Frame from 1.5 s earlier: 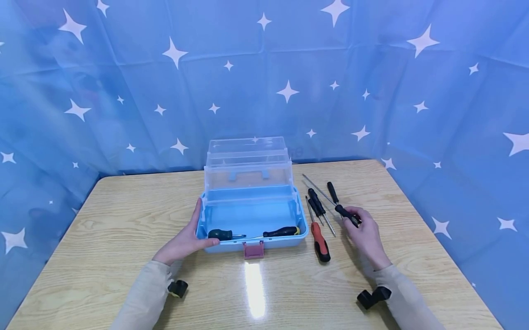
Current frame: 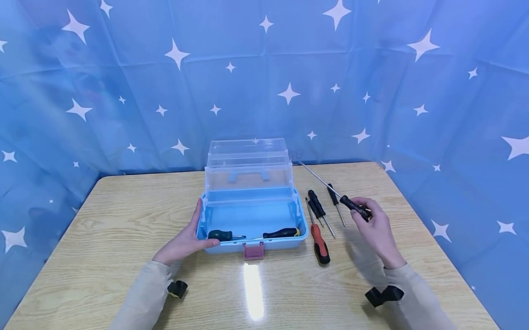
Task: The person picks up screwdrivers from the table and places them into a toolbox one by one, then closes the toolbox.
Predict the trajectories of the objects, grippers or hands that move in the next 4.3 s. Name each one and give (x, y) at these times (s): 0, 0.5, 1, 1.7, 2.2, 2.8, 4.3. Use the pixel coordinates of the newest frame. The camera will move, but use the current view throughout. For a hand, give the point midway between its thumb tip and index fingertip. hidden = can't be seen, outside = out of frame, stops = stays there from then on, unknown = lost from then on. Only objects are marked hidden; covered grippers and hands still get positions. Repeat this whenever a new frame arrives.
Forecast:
long black and yellow screwdriver: (345, 200) (342, 198) (333, 204) (320, 209) (310, 214) (299, 219) (273, 225)
right hand: (360, 205) (358, 203) (347, 208) (333, 213) (324, 219) (314, 222) (287, 226)

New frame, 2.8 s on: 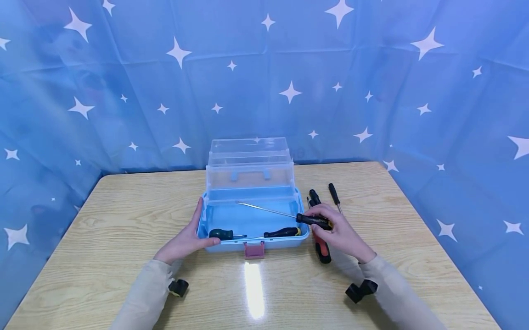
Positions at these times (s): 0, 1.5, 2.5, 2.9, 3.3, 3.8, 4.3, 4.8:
long black and yellow screwdriver: (300, 218) (273, 224) (265, 210) stops
right hand: (316, 222) (288, 225) (307, 215) (315, 214) (320, 214) (325, 216) (328, 221) (329, 226)

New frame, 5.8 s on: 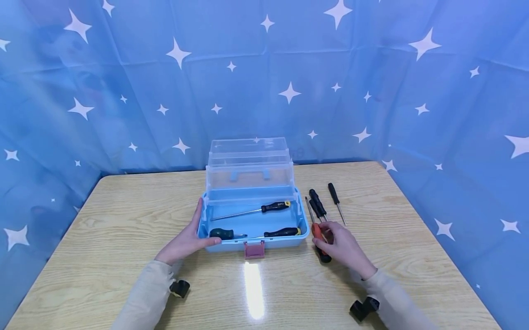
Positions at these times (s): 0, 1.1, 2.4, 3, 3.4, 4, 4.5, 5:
orange-handled screwdriver: (317, 230) (316, 229) (326, 215) (333, 210) (336, 206) (337, 201) (334, 201) (322, 204)
right hand: (324, 233) (325, 234) (338, 219) (346, 215) (350, 211) (352, 207) (349, 205) (338, 208)

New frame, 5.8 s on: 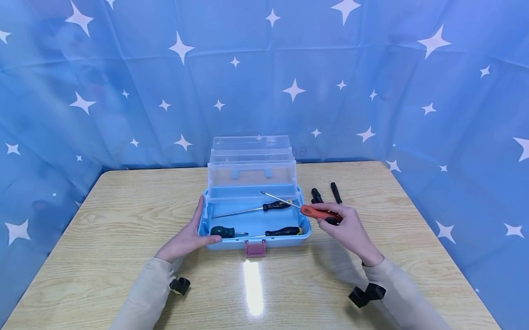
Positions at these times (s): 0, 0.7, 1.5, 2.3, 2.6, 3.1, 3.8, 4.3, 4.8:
orange-handled screwdriver: (307, 210) (297, 215) (285, 218) (273, 221) (271, 222) (267, 223) (263, 215) stops
right hand: (322, 214) (313, 219) (299, 221) (288, 222) (285, 223) (280, 225) (293, 220) (312, 214) (320, 213)

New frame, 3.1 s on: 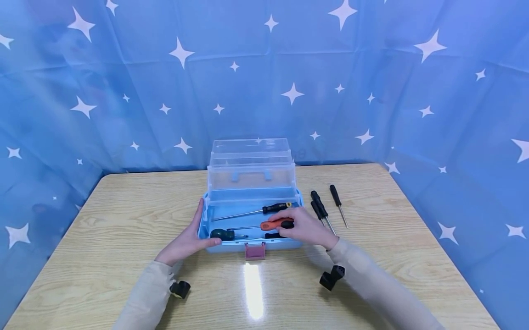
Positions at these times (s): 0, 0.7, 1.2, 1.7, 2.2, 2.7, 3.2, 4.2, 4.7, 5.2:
right hand: (279, 227) (292, 222) (311, 216) (320, 215) (327, 215) (328, 214) (328, 209) stops

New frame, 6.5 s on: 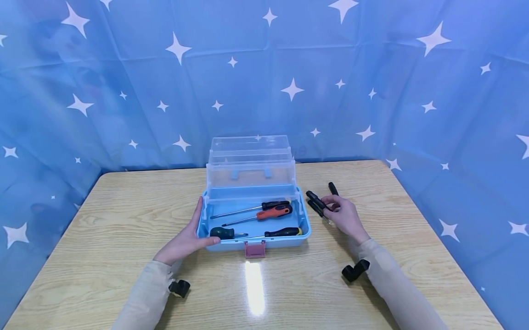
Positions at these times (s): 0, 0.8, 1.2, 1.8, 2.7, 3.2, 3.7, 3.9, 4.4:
black-handled screwdriver: (319, 203) (319, 201) (316, 200) (317, 202) (311, 204) (301, 204) (295, 206) (293, 206) (288, 207)
right hand: (330, 206) (329, 205) (328, 205) (329, 206) (324, 207) (315, 208) (309, 208) (307, 208) (302, 210)

